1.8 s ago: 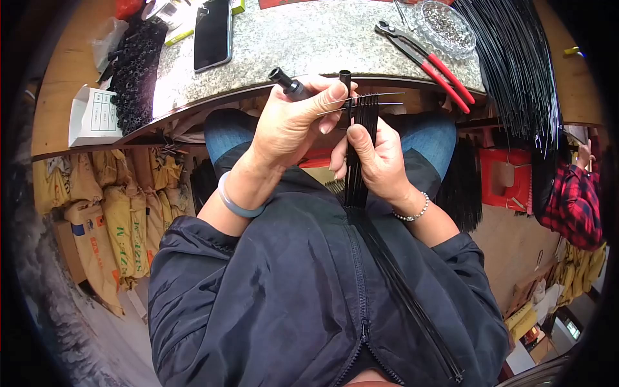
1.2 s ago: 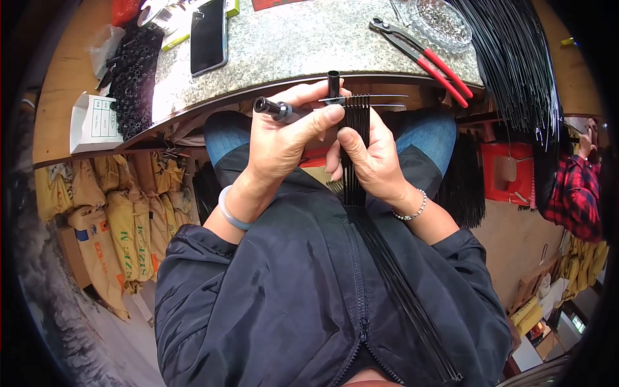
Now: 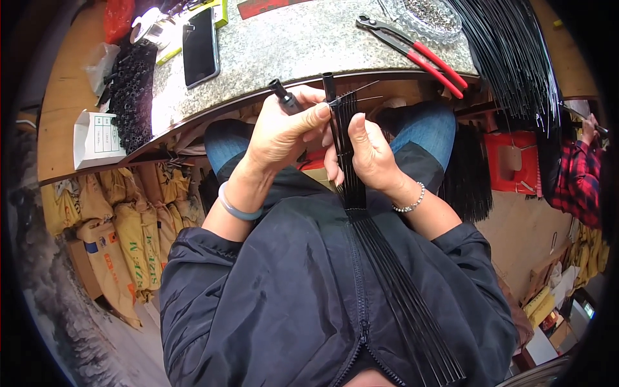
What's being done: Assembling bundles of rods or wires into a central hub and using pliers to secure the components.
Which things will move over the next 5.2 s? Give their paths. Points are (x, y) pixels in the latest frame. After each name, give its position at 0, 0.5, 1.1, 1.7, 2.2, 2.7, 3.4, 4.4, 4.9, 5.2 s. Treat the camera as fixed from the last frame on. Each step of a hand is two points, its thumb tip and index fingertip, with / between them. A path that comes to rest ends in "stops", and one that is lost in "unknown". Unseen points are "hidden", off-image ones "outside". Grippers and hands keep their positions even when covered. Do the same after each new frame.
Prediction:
bundle of black umbrella ribs: (357, 212) (357, 208) (358, 208) (356, 207) (355, 206) (356, 205) (356, 203) (371, 230) (329, 101) (331, 109)
black tubular runner hub: (284, 97) (285, 93) (264, 118) (324, 57) (326, 58) (325, 59) (333, 63) (370, 135) (320, 38) (333, 35)
left hand: (325, 111)/(330, 98) (326, 110)/(332, 103) (307, 106)/(292, 81) (315, 44)/(340, 49) (320, 54)/(337, 50) (329, 73)/(343, 76) (331, 82)/(351, 75) (354, 184)/(367, 143) (288, 52)/(331, 45) (273, 67)/(306, 46)
right hand: (361, 114)/(324, 142) (358, 109)/(332, 158) (358, 106)/(335, 150) (354, 107)/(333, 149) (354, 105)/(333, 147) (356, 107)/(318, 135) (361, 108)/(337, 152) (377, 161)/(343, 180) (337, 68)/(317, 116) (341, 73)/(319, 101)

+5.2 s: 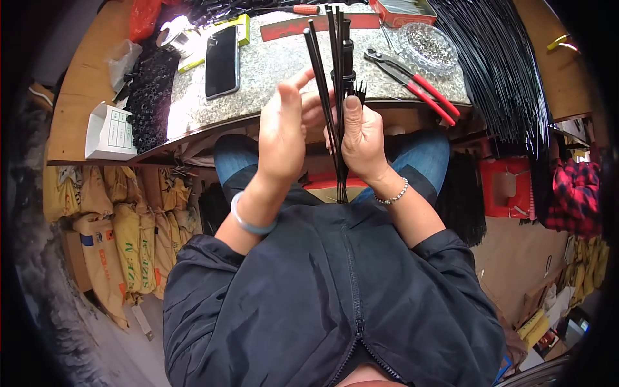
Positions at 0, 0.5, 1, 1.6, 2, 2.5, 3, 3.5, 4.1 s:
bundle of black umbrella ribs: (339, 131) (324, 132) (328, 131) (329, 130) (333, 133) (331, 135) (330, 131) (330, 132) (282, 108)
black tubular runner hub: (346, 66) (340, 62) (335, 59) (330, 58) (335, 62) (321, 66) (321, 66) (322, 72) (266, 70)
left hand: (297, 89)/(323, 73) (340, 97)/(333, 75) (334, 93)/(329, 72) (338, 93)/(326, 72) (339, 98)/(328, 74) (330, 99)/(321, 73) (327, 104)/(328, 74) (313, 109)/(326, 79) (333, 92)/(341, 82)
right hand: (351, 99)/(329, 123) (345, 115)/(337, 108) (346, 106)/(340, 108) (347, 110)/(345, 101) (347, 105)/(338, 106) (336, 114)/(333, 107) (342, 111)/(336, 105) (343, 109)/(335, 108) (296, 171)/(310, 115)

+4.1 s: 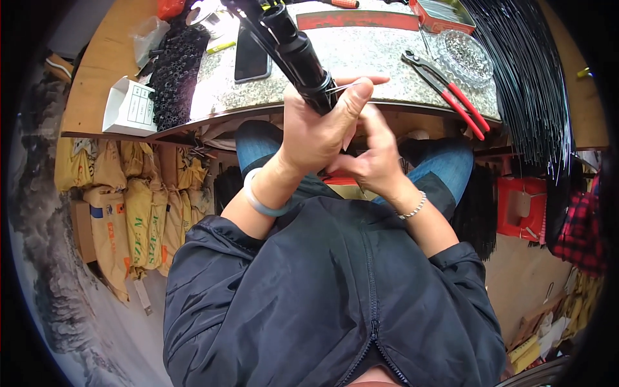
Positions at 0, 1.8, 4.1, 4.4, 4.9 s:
bundle of black umbrella ribs: (314, 102) (315, 95) (309, 113) (312, 118) (308, 106)
black tubular runner hub: (302, 60) (308, 44) (315, 84) (325, 95) (309, 60)
red-handled pliers: (446, 89) (415, 115) (399, 154) (411, 160) (400, 157)
left hand: (371, 91)/(379, 82) (345, 69)/(352, 57) (362, 103)/(374, 84) (362, 105)/(375, 87) (360, 83)/(363, 59)
right hand: (322, 167)/(341, 111) (441, 157)/(447, 126) (428, 190)/(404, 154) (436, 193)/(450, 194) (428, 197)/(422, 198)

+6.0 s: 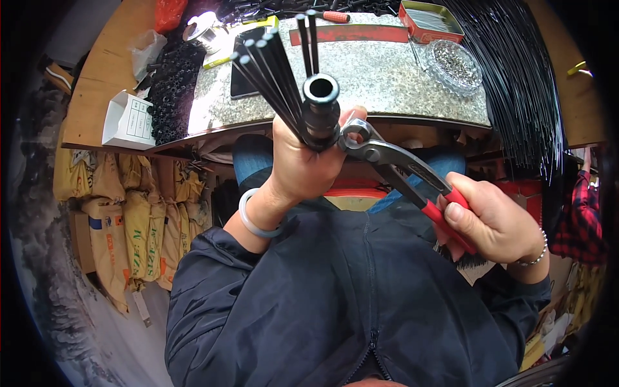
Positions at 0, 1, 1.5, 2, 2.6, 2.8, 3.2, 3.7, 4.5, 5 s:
bundle of black umbrella ribs: (306, 135) (320, 132) (294, 114) (300, 115) (303, 126) (305, 126) (304, 124) (308, 123) (280, 102) (290, 100)
black tubular runner hub: (321, 109) (332, 95) (287, 69) (301, 67) (309, 84) (311, 84) (310, 82) (318, 84) (279, 97) (285, 100)
red-handled pliers: (408, 180) (420, 84) (411, 116) (406, 126) (396, 189) (393, 165) (393, 160) (389, 157) (453, 67) (436, 62)
left hand: (355, 116)/(363, 125) (374, 129)/(378, 117) (333, 86)/(343, 88) (343, 91)/(356, 87) (355, 105)/(369, 93) (355, 104)/(366, 91) (354, 103)/(368, 93) (357, 103)/(367, 92) (342, 108)/(353, 96) (336, 105)/(345, 93)
right hand: (443, 210)/(450, 222) (359, 151)/(373, 109) (441, 154)/(446, 134) (445, 157)/(458, 149) (418, 261)/(402, 229) (413, 200)/(420, 154) (417, 196)/(421, 158) (411, 198)/(401, 144) (470, 92)/(470, 88) (459, 81)/(457, 78)

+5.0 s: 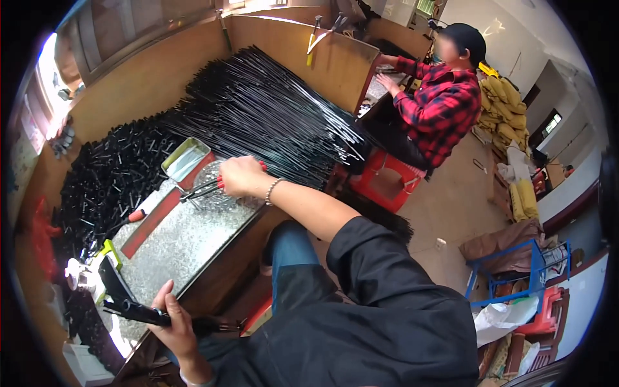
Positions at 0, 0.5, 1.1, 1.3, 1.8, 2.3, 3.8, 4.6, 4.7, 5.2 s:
bundle of black umbrella ribs: (145, 312) (147, 308) (142, 303) (137, 312) (164, 303) (167, 308) (156, 309) (140, 324) (134, 322) (264, 305)
black tubular runner hub: (143, 313) (160, 304) (153, 305) (149, 313) (164, 288) (166, 293) (147, 290) (100, 314) (104, 314) hidden
red-handled pliers: (210, 188) (222, 164) (194, 311) (194, 313) (226, 343) (224, 351) (211, 303) (199, 245) (198, 240) (203, 239)
left hand: (166, 295)/(166, 282) (183, 288)/(182, 276) (191, 286)/(185, 276) (188, 293)/(183, 285) (188, 288)/(188, 268) (192, 296)/(185, 271) (167, 289)/(168, 271) (121, 298)/(121, 277) (126, 298)/(125, 278) (142, 370)/(171, 369)
right hand: (233, 184)/(232, 181) (205, 183)/(205, 192) (194, 279)/(190, 274) (192, 285)/(182, 279) (186, 308)/(179, 299) (183, 317)/(177, 306) (223, 312)/(237, 307) (217, 249)/(206, 232) (216, 241)/(204, 226) (282, 341)/(235, 285)

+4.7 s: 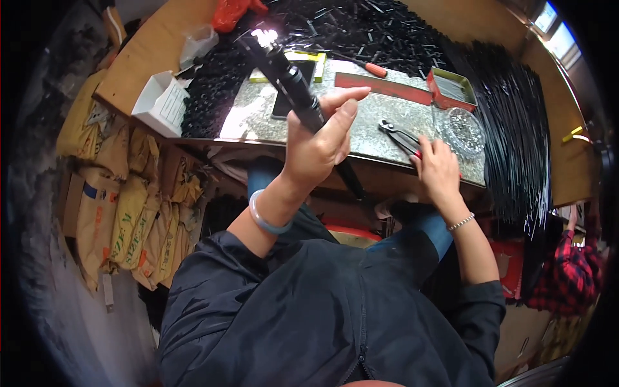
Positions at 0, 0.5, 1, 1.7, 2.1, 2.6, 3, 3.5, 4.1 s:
bundle of black umbrella ribs: (319, 126) (441, 245) (415, 189) (410, 214) (410, 206) (418, 183) (416, 187) (414, 189) (411, 185)
red-handled pliers: (406, 142) (418, 147) stops
small black notched cap: hidden hidden hidden hidden hidden hidden (420, 76) (452, 119) (441, 129)
left hand: (350, 104)/(363, 93) (275, 165)/(301, 197) (435, 185)/(446, 151) (421, 198)/(426, 175) (215, 116)/(211, 110) (210, 106)/(209, 95) (406, 72)/(423, 58) (439, 110)/(453, 100) (431, 145)/(446, 117)
right hand: (416, 159)/(422, 140) (441, 284)/(451, 210) (365, 208)/(375, 210) (494, 201)/(482, 200) (484, 190)/(472, 172) (423, 161)/(425, 165) (419, 170)/(420, 163) (423, 167)/(413, 164) (415, 167)/(410, 161)

